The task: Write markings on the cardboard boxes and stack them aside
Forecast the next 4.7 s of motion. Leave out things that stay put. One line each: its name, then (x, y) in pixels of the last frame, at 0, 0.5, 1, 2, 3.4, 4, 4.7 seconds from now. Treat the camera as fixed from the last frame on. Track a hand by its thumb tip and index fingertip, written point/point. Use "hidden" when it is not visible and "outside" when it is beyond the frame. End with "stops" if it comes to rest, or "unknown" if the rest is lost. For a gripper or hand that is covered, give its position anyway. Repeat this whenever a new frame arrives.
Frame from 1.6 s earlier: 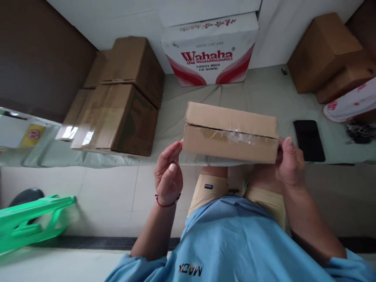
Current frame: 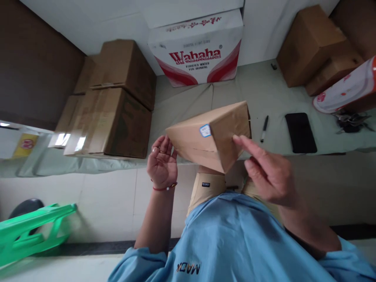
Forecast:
plain brown cardboard box: (211, 137) (219, 138) (229, 138) (215, 132) (228, 141) (224, 150) (224, 151)
black and clear pen: (264, 128) (264, 128) hidden hidden (328, 91) (267, 97) (255, 97)
left hand: (155, 147)/(163, 138) (188, 169)/(178, 145) (230, 170)/(215, 139) (168, 156)/(165, 142) (220, 148)/(235, 133) (228, 163)/(245, 143) (231, 163)/(248, 143)
right hand: (244, 166)/(239, 137) (258, 138)/(254, 132) (267, 133)/(265, 141) (247, 137)/(239, 133) (299, 89)/(301, 104) (232, 106)/(233, 117) (224, 107)/(226, 116)

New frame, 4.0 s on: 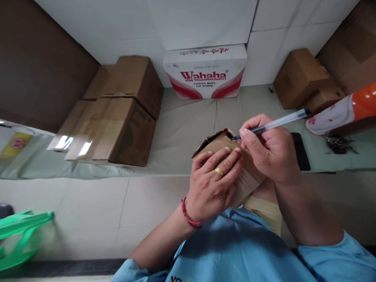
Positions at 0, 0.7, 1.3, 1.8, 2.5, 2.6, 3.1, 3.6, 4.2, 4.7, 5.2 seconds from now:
plain brown cardboard box: (230, 166) (230, 166) (230, 167) (229, 166) (230, 166) (230, 166) (230, 166) (232, 160) (233, 149) (233, 149) (229, 145)
black and clear pen: (271, 125) (261, 125) (261, 125) (272, 127) (264, 126) (262, 126) (265, 126) (290, 126) (264, 141) stops
left hand: (234, 178)/(250, 160) (236, 179)/(253, 162) (236, 178)/(251, 161) (236, 178)/(251, 162) (237, 178)/(248, 163) (237, 178)/(249, 163) (237, 177)/(250, 162) (233, 166)/(243, 152) (220, 150)/(226, 144) (228, 173)/(234, 163) (245, 172)/(250, 157)
right hand: (241, 129)/(241, 137) (234, 129)/(235, 136) (236, 131)/(237, 138) (245, 129)/(246, 138) (236, 130)/(237, 136) (236, 130)/(236, 136) (236, 129)/(237, 135) (265, 121)/(262, 118) (275, 144)/(281, 133) (283, 155)/(304, 154) (284, 155)/(303, 151)

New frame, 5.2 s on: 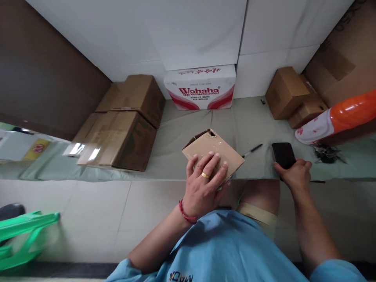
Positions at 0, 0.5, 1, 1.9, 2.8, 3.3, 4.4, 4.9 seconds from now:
plain brown cardboard box: (213, 155) (200, 156) (190, 157) (212, 162) (233, 141) (228, 140) hidden (335, 52)
black smartphone: (284, 157) (233, 150) (216, 152) (287, 157) (279, 160) stops
left hand: (227, 180)/(229, 166) (227, 181)/(227, 170) (223, 181)/(225, 171) (220, 191)/(188, 163) (221, 181)/(222, 162) (231, 179)/(243, 166) (201, 174)/(205, 168) (200, 174)/(205, 169)
right hand: (274, 163)/(292, 160) (228, 169)/(250, 139) (212, 167)/(234, 139) (277, 161)/(297, 158) (241, 159)/(252, 129) (239, 151)/(250, 118) unknown

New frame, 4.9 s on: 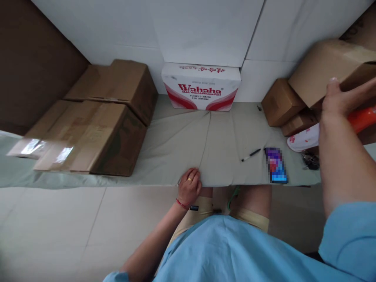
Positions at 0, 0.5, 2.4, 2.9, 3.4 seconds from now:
plain brown cardboard box: (329, 72) (315, 94) stops
green-printed coconut cardboard box: (130, 86) (130, 86) hidden (220, 178) (220, 163)
left hand: (197, 179)/(202, 173) (144, 180)/(124, 176) unknown
right hand: (332, 82)/outside (272, 135)/(282, 123) (230, 169)/(225, 167) (265, 180)/(253, 168) (263, 178)/(248, 174)

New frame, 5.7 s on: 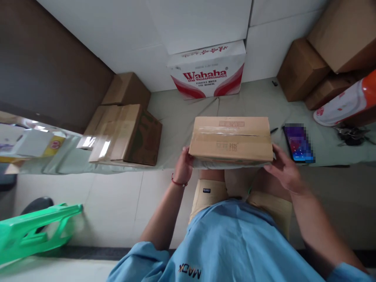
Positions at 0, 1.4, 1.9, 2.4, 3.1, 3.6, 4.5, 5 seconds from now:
green-printed coconut cardboard box: (231, 141) (219, 145) (243, 147) (226, 131) (223, 129) (232, 132) (228, 151) (214, 142)
left hand: (186, 146)/(196, 146) (157, 152)/(170, 145) (191, 203)/(184, 130) (182, 115)/(187, 110) (185, 136)/(197, 137) (159, 147)/(189, 148) (188, 159)/(189, 147) (180, 151)/(181, 144)
right hand: (260, 165)/(264, 147) (239, 187)/(236, 158) (288, 148)/(283, 152) (259, 126)/(256, 121) (259, 146)/(250, 133) (295, 141)/(270, 123) (258, 138)/(266, 155) (257, 151)/(247, 147)

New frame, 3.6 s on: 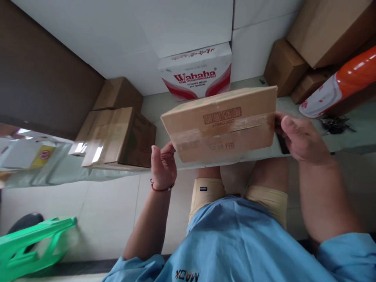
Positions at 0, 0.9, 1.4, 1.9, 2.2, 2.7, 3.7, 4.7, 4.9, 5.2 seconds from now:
green-printed coconut cardboard box: (222, 125) (221, 146) (208, 138) (210, 133) (210, 123) (214, 124) (229, 135) (231, 131) (231, 127) (232, 131)
black and clear pen: (260, 125) (260, 125) (260, 125) (260, 125) (260, 125) (260, 125) (260, 125) (268, 118) (261, 108) (229, 61)
left hand: (153, 144)/(183, 145) (183, 155)/(183, 145) (175, 150)/(176, 144) (184, 153)/(177, 132) (186, 156)/(166, 132) (208, 171)/(204, 158) (211, 167)/(211, 154) (217, 152)/(214, 119) stops
right hand: (278, 128)/(257, 115) (248, 132)/(257, 148) (247, 143)/(239, 141) (244, 148)/(238, 148) (248, 144)/(246, 128) (246, 137)/(224, 127) (252, 138)/(243, 133) (269, 120)/(270, 119) unknown

